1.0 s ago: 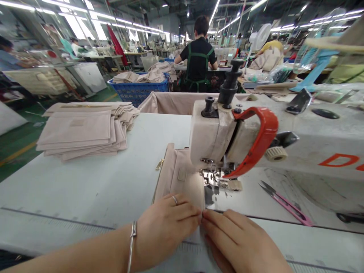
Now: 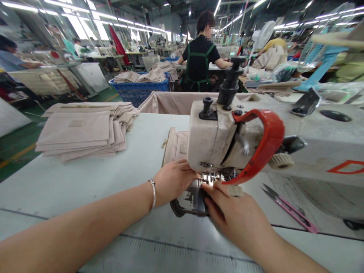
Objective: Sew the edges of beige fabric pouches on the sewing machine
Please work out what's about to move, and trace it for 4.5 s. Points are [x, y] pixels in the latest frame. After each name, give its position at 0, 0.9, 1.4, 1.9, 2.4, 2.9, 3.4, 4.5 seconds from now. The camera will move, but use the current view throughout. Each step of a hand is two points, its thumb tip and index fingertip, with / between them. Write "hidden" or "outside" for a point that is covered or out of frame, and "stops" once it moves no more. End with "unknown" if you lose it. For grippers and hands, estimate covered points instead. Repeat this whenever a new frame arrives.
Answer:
beige fabric pouch: [179, 154] [170, 209] [168, 197] [168, 193] [169, 175] [175, 166] [170, 174] [169, 165]
left hand: [196, 177]/[200, 180] [203, 255]/[207, 216] [194, 228]/[205, 212] [196, 226]/[207, 213] [197, 198]/[205, 191] [190, 191]/[198, 188] [202, 194]/[204, 192] [199, 180]/[201, 183]
right hand: [212, 198]/[204, 186] [218, 209]/[204, 201] [218, 209]/[204, 202] [217, 213]/[202, 201] [218, 203]/[204, 190] [222, 188]/[230, 199] [212, 200]/[205, 199] [210, 189]/[203, 188]

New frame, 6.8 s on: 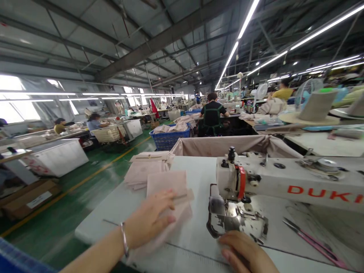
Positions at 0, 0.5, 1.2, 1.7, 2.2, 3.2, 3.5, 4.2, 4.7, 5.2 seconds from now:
beige fabric pouch: [165, 206] [182, 233] outside outside [190, 248] [208, 215] [209, 214] [208, 211] [208, 211] [209, 202]
left hand: [173, 215]/[178, 205] [200, 241]/[203, 239] [218, 260]/[217, 243] [216, 262]/[215, 264] [209, 222]/[210, 222] [226, 221]/[236, 215] [227, 221]/[234, 214] [227, 245]/[235, 224] [228, 236]/[238, 227] [226, 230]/[232, 228]
right hand: [225, 251]/[220, 244] [217, 257]/[213, 247] outside outside [219, 261]/[216, 268] [238, 231]/[230, 232] [239, 230]/[230, 231] [259, 229]/[249, 218] [243, 250]/[236, 250] [242, 244]/[232, 239]

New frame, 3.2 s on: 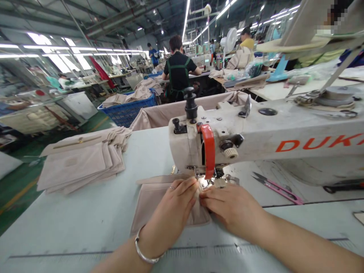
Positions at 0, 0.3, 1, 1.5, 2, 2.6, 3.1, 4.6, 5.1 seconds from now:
beige fabric pouch: [171, 203] [171, 202] [171, 199] [170, 198] [171, 185] [172, 185] [169, 172] [186, 242] [182, 224]
left hand: [195, 198]/[206, 186] [197, 197]/[204, 186] [198, 224]/[205, 199] [198, 213]/[209, 199] [196, 207]/[203, 202] [198, 212]/[205, 208] [195, 192]/[203, 190] [197, 199]/[203, 188] outside/[208, 256]
right hand: [209, 204]/[200, 206] [209, 203]/[201, 205] [230, 192]/[219, 186] [214, 226]/[207, 228] [213, 219]/[202, 217] [217, 217]/[202, 211] [213, 206]/[201, 195] [215, 213]/[203, 208] outside

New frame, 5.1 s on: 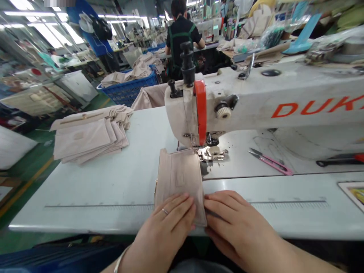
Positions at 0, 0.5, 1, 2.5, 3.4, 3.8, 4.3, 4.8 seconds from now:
beige fabric pouch: [180, 188] [181, 187] [181, 186] [177, 143] [175, 139] [170, 145] [172, 176] [171, 181]
left hand: [192, 229]/[201, 210] [195, 229]/[204, 218] [198, 231]/[206, 228] [193, 164]/[199, 160] [189, 155]/[196, 156] [191, 159]/[197, 158] [191, 174]/[195, 168] [201, 199]/[205, 185]
right hand: [208, 226]/[203, 225] [218, 236]/[207, 231] [218, 235]/[206, 229] [204, 175]/[195, 163] [203, 172]/[196, 166] [203, 175]/[196, 169] [207, 180]/[196, 176] [212, 181]/[198, 177]

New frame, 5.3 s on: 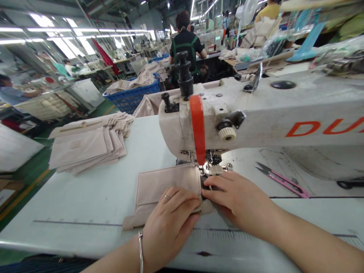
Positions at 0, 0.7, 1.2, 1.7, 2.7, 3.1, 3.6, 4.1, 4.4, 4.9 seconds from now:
beige fabric pouch: [168, 196] [168, 185] [170, 185] [169, 183] [168, 181] [168, 167] [170, 160] [167, 164] [168, 160] [169, 160]
left hand: [196, 213]/[204, 205] [198, 208]/[198, 190] [196, 205]/[202, 190] [194, 203]/[197, 182] [195, 202]/[203, 194] [194, 187]/[200, 180] [190, 178]/[195, 176] [196, 178]/[200, 178] [196, 172]/[199, 173] [195, 171]/[198, 171]
right hand: [216, 198]/[201, 195] [217, 192]/[204, 190] [220, 194]/[199, 190] [216, 194]/[198, 187] [214, 195]/[198, 190] [215, 190]/[200, 179] [218, 174]/[221, 180] [207, 182]/[200, 182] [209, 178]/[201, 175] [209, 177]/[201, 176]

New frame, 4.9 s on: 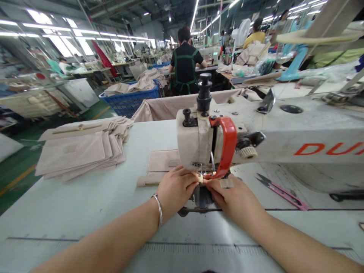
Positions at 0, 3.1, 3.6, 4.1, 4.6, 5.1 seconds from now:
beige fabric pouch: [71, 148] [161, 185] [167, 214] outside outside outside
right hand: [211, 187]/[204, 186] [172, 213]/[178, 211] unknown

